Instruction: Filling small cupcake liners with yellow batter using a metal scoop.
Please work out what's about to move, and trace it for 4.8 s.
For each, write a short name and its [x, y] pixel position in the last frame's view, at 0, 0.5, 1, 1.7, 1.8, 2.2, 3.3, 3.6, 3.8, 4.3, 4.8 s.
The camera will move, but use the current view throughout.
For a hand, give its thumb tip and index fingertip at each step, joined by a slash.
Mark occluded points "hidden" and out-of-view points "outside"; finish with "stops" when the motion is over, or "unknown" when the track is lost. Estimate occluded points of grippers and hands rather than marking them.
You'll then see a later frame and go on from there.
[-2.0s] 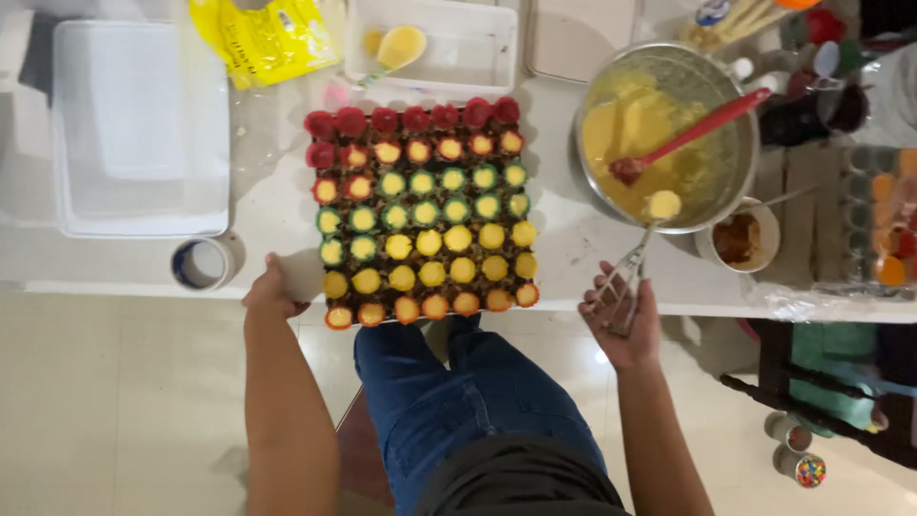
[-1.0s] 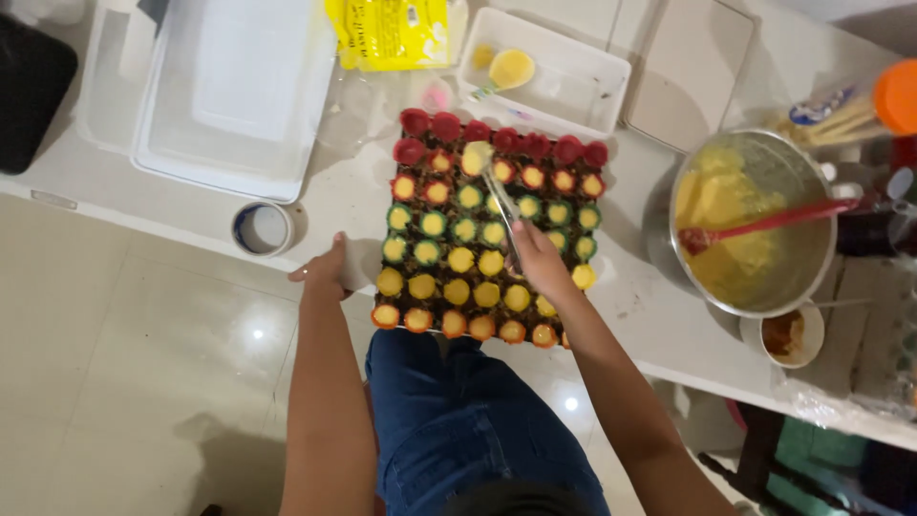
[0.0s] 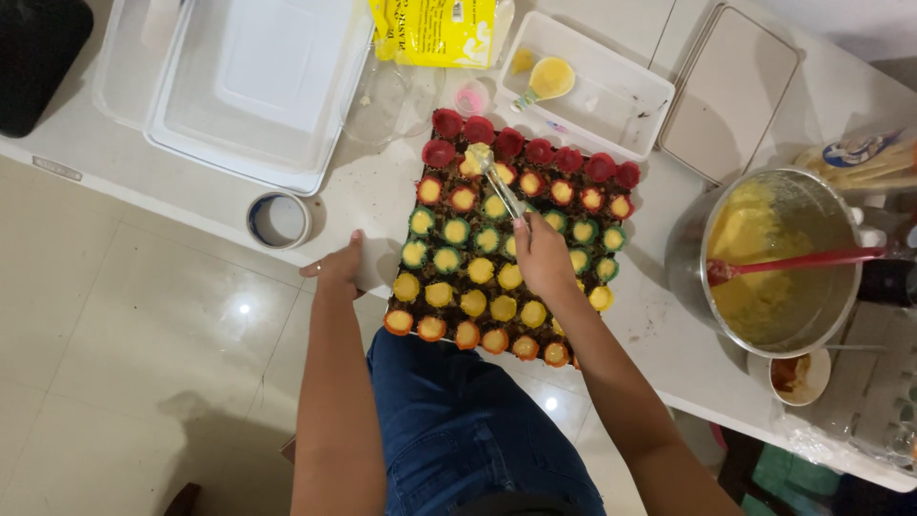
metal batter scoop: [504, 196] [504, 193] [504, 194] [510, 207] [510, 205] [472, 181] [483, 177] [494, 181] [493, 180] [497, 183] [607, 247]
left hand: [359, 230]/[303, 278] [356, 231]/[300, 281] [352, 229]/[295, 280] [354, 225]/[301, 274] [354, 225]/[302, 273] [355, 226]/[303, 272] [413, 152]/[405, 133] [418, 138]/[409, 133] [416, 138]/[409, 138] [413, 143]/[410, 143] [409, 151]/[406, 150]
right hand: [517, 220]/[521, 224] [517, 217]/[520, 220] [521, 212]/[502, 223] [531, 209]/[490, 226] [529, 207]/[488, 224] [487, 194]/[483, 218] [508, 184]/[467, 201] [522, 188]/[476, 205] [521, 187]/[474, 204] [529, 190]/[482, 207] [635, 264]/[577, 265]

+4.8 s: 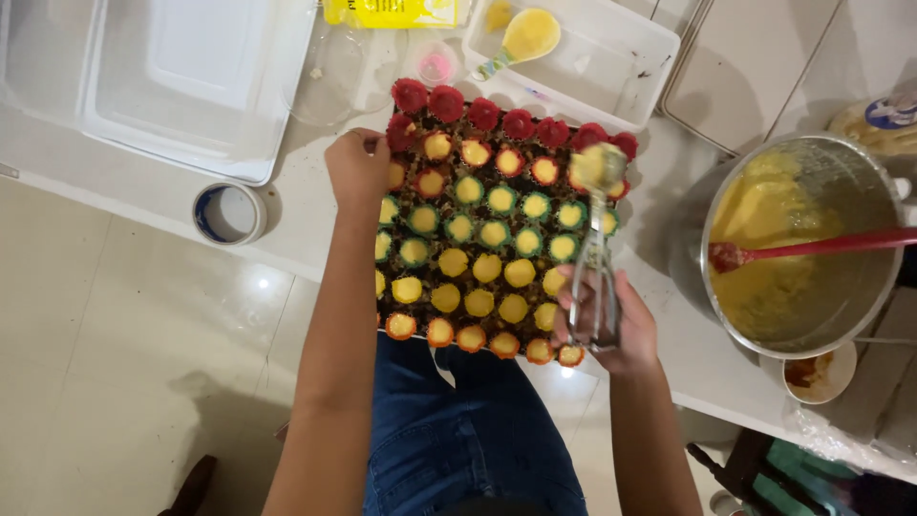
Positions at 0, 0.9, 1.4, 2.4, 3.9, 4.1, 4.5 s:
metal batter scoop: [595, 251] [753, 333] [755, 336] [764, 292] [734, 362] [747, 363] [714, 353]
left hand: [382, 139]/[379, 138] [388, 145]/[382, 128] [397, 150]/[393, 121] [371, 180]/[360, 157] [302, 239]/[310, 234] [303, 236]/[310, 233] [321, 235]/[318, 256]
right hand: [625, 270]/[561, 270] [777, 364]/[710, 333] [780, 368]/[713, 331] [773, 331]/[753, 341] [747, 386]/[702, 361] [746, 386]/[706, 355] [719, 380]/[690, 349]

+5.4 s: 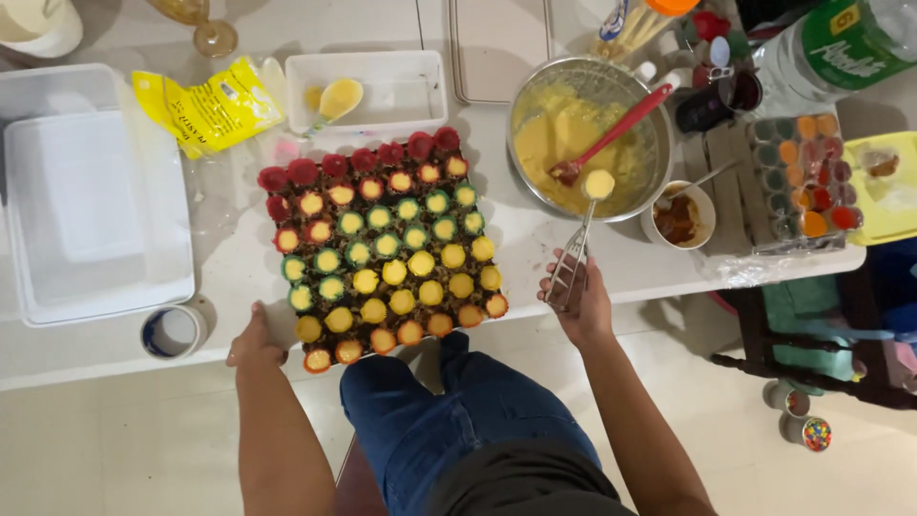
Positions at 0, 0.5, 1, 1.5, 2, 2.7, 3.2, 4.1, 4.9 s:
metal batter scoop: [579, 244] [580, 252] [549, 244] [341, 218] [318, 209] stops
left hand: [255, 296]/[252, 339] [256, 289]/[258, 323] [264, 295]/[251, 339] [267, 298]/[241, 359] [271, 297]/[238, 363] stops
right hand: [592, 258]/[557, 252] [597, 266]/[563, 262] [567, 253]/[530, 248] [359, 217]/[353, 236] [335, 221]/[350, 232] [334, 226]/[351, 232] [332, 223]/[346, 233] stops

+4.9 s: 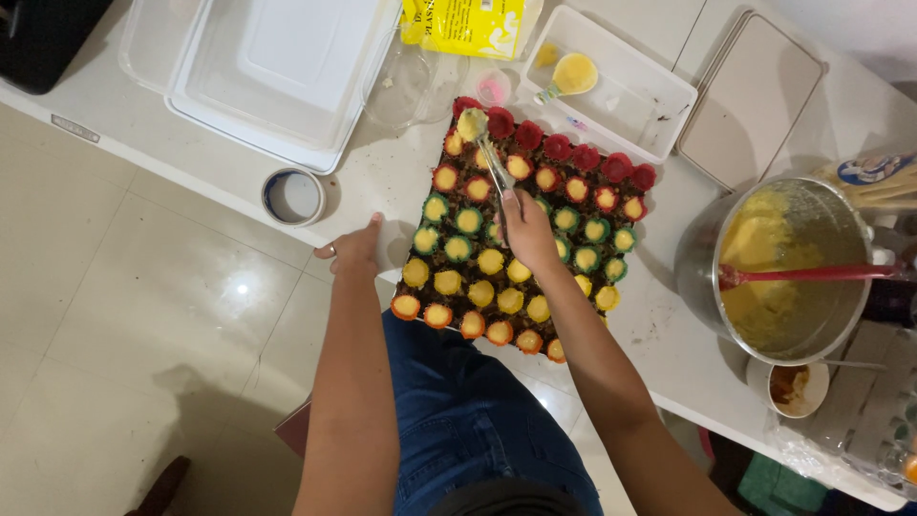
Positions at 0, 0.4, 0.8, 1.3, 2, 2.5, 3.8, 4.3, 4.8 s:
metal batter scoop: [496, 165] [483, 183] [535, 211] [580, 205] [575, 207] [575, 206] [576, 222] [579, 224] [714, 272]
left hand: [377, 214]/[312, 261] [378, 215]/[328, 251] [380, 210]/[333, 238] [369, 206]/[311, 253] [370, 208]/[311, 258] [370, 209]/[310, 256] [367, 208]/[310, 257] [352, 208]/[307, 255] [340, 212]/[308, 249]
right hand: [506, 193]/[497, 206] [502, 199]/[485, 214] [562, 226]/[519, 236] [589, 234]/[584, 242] [584, 238]/[582, 244] [586, 236]/[580, 242] [606, 235]/[559, 239] [602, 237]/[558, 240] [741, 297]/[680, 283]

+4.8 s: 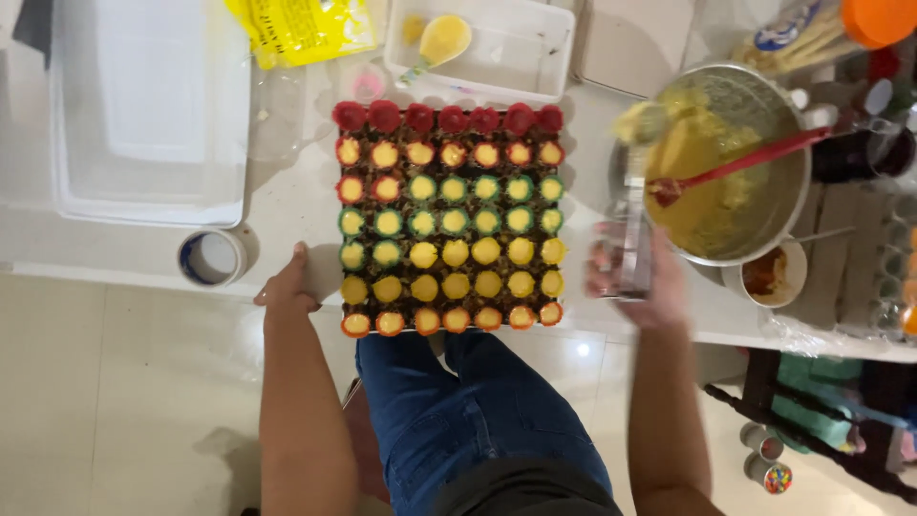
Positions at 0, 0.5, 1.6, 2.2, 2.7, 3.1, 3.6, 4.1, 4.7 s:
metal batter scoop: [632, 208] [715, 196] [728, 207] [672, 267] [646, 272] [636, 275] [645, 280] stops
tray of colorful cupcake liners: [453, 219] [453, 219] [453, 219] [453, 219] [453, 219] [453, 219] [453, 219] [427, 214] [422, 218]
left hand: [266, 253]/[255, 296] [283, 237]/[278, 261] [276, 246]/[282, 260] [279, 235]/[278, 253] [361, 338]/[372, 319] [405, 329]/[410, 312] [408, 303]/[413, 299] [408, 306]/[407, 307] [407, 314]/[409, 310]
right hand: [664, 226]/[602, 229] [724, 210]/[724, 221] [772, 226]/[734, 238] [686, 290]/[649, 279] [662, 292]/[626, 281] [653, 296]/[618, 285] stops

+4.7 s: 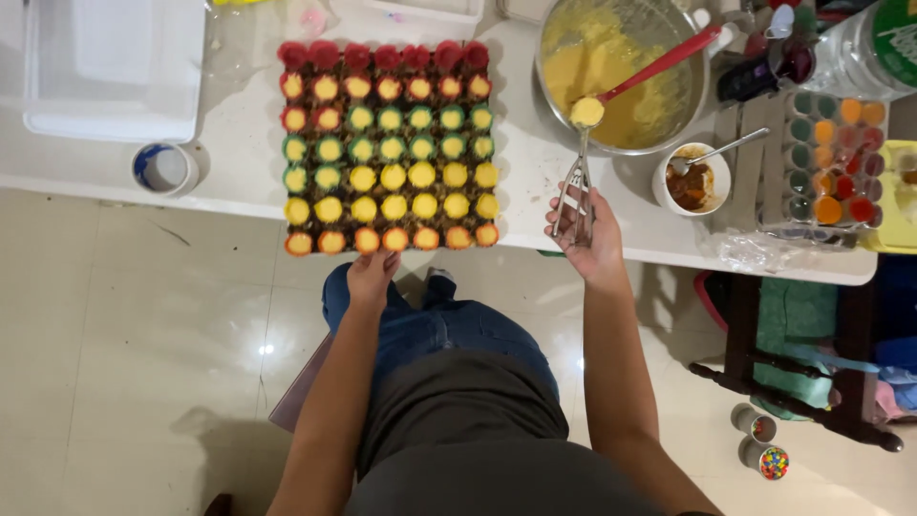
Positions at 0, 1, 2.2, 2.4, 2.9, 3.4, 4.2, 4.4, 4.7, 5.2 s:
metal batter scoop: [579, 176] [593, 173] [517, 121] [515, 119] [507, 122] [507, 122] [507, 121] [512, 121] [513, 126] [506, 134]
tray of colorful cupcake liners: [390, 148] [386, 174] stops
left hand: [383, 248]/[386, 246] [361, 298]/[365, 290] [322, 351]/[329, 341] [326, 352]/[333, 341] stops
right hand: [594, 190]/[562, 187] [608, 187]/[576, 181] [521, 146]/[520, 147] [519, 141]/[518, 149] [513, 145]/[516, 152] [512, 144]/[514, 154] [511, 145]/[512, 155] [516, 145]/[514, 152] [520, 145]/[513, 155] [526, 144]/[499, 151]

